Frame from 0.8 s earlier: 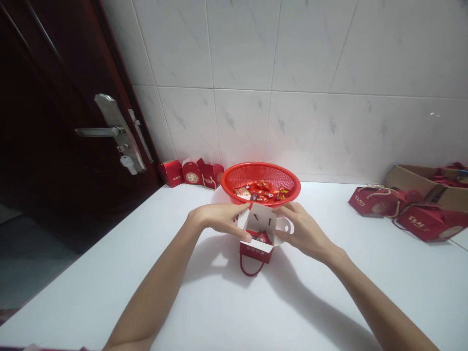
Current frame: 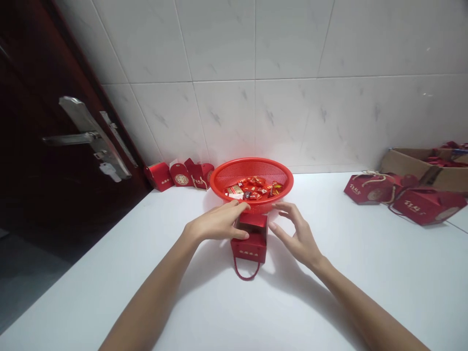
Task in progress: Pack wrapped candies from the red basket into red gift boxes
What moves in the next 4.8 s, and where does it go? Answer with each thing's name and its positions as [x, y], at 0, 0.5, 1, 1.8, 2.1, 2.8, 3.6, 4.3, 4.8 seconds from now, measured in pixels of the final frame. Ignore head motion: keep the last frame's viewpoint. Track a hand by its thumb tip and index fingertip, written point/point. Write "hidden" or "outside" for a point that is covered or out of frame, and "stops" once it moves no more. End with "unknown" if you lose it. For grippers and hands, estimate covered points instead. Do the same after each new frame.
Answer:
red gift box with red cord handles: [250, 239] [254, 239] [257, 237] [263, 248] [265, 251] [274, 267] [272, 272] [303, 281] [315, 263]
left hand: [248, 235]/[247, 223] [251, 214]/[251, 218] [253, 228]/[252, 224] [265, 234]/[256, 234] [264, 239]/[260, 234] [251, 228]/[247, 212] [242, 247]/[240, 220] [307, 192]/[297, 184] [318, 211]/[293, 179]
right hand: [271, 223]/[273, 208] [262, 232]/[257, 228] [269, 221]/[266, 211] [272, 225]/[263, 217] [270, 222]/[269, 228] [289, 213]/[286, 213] [269, 235]/[263, 225] [264, 204]/[269, 203] [288, 199]/[295, 200]

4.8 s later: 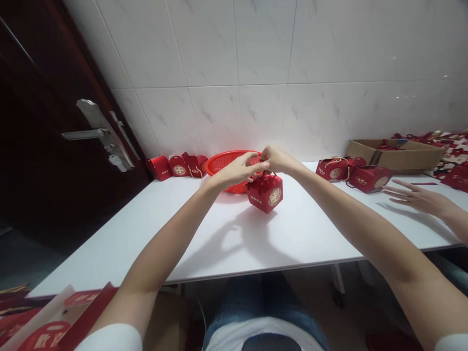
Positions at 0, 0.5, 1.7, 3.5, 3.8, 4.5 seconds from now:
red gift box with red cord handles: [265, 192] [269, 194] [350, 179] stops
red gift box with gold cord handles: [195, 166] [195, 166] [195, 166] [187, 166] [200, 194] [248, 201]
left hand: [270, 168]/[261, 155] [271, 192]/[269, 180] [199, 197]/[199, 193] [165, 158]/[167, 157] [185, 159]/[190, 160] [242, 183]/[241, 193]

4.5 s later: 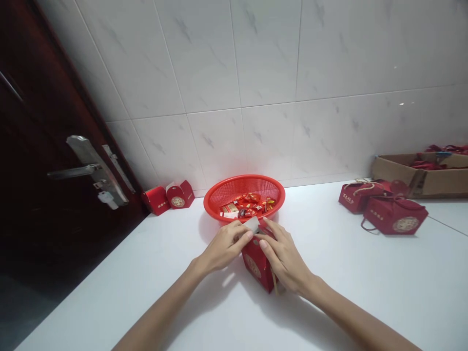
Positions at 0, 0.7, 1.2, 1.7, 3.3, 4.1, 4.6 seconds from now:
red gift box with gold cord handles: [262, 258] [259, 257] [254, 255] stops
left hand: [252, 231]/[251, 243] [251, 248]/[257, 229] [244, 217]/[248, 218] [240, 228]/[248, 213] [241, 225]/[242, 221] [246, 193]/[248, 188] [240, 195]/[245, 191]
right hand: [261, 242]/[252, 238] [271, 241]/[269, 224] [288, 229]/[282, 231] [271, 256]/[274, 272] [271, 265]/[275, 274] stops

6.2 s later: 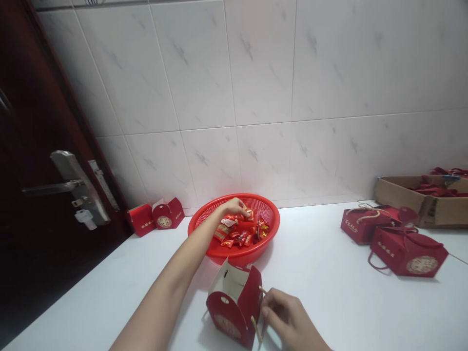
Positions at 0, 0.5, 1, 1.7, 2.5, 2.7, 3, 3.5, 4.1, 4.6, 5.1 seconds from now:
red gift box with gold cord handles: [235, 304] [236, 305] [236, 305] [236, 305] [236, 305] [236, 305] [236, 305] [237, 304] [237, 306] [242, 316] [250, 302]
bunch of red wrapped candies: [246, 216] [292, 259] [296, 263] [295, 264] [293, 273] [289, 286] [272, 303] [253, 252] [231, 265] [234, 319] [239, 298]
left hand: [254, 214]/[246, 210] [302, 276]/[288, 250] [298, 239]/[277, 242] [266, 219]/[265, 221] [267, 234]/[269, 223] [273, 269]/[279, 255] [255, 281]/[260, 280] [235, 274]/[241, 283] [225, 300]/[227, 297] unknown
right hand: [261, 306]/[263, 316] [300, 255]/[291, 257] [302, 256]/[292, 257] [299, 260]/[293, 259] [296, 275]/[286, 255] [294, 299]/[283, 273] [274, 318]/[265, 290] [252, 257]/[250, 240] [226, 266]/[232, 259] [243, 329]/[244, 341] [244, 297]/[241, 288]

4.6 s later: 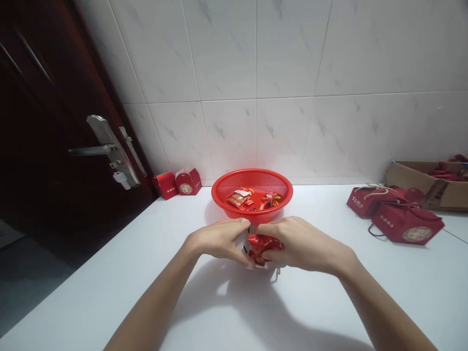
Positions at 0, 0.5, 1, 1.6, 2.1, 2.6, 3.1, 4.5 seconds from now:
red gift box with gold cord handles: [261, 253] [264, 248] [263, 245] [259, 243] [263, 246] [269, 249] [268, 247] [273, 249]
right hand: [268, 253]/[270, 258] [265, 239]/[262, 233] [273, 232]/[258, 238] [272, 236]/[264, 228] [272, 238]/[261, 226] [275, 240]/[267, 221] [277, 238]/[268, 219] [280, 232]/[281, 220]

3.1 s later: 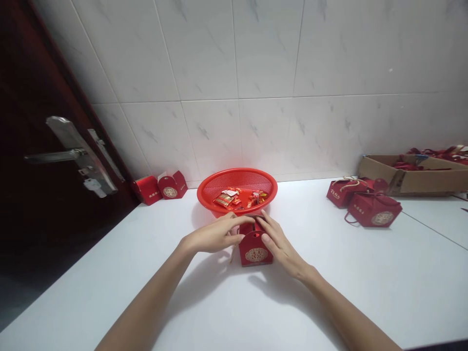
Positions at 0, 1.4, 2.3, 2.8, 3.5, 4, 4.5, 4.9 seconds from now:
left hand: [245, 236]/[254, 223] [256, 227]/[259, 226] [259, 238]/[261, 232] [259, 239]/[262, 230] [245, 236]/[258, 223] [239, 236]/[250, 223] [249, 218]/[255, 213] [256, 226]/[270, 226]
right hand: [263, 235]/[255, 217] [266, 229]/[267, 217] [267, 226]/[262, 216] [277, 219]/[275, 219] [266, 235]/[264, 227] [266, 235]/[264, 227] [266, 234]/[263, 226] [269, 228]/[265, 222]

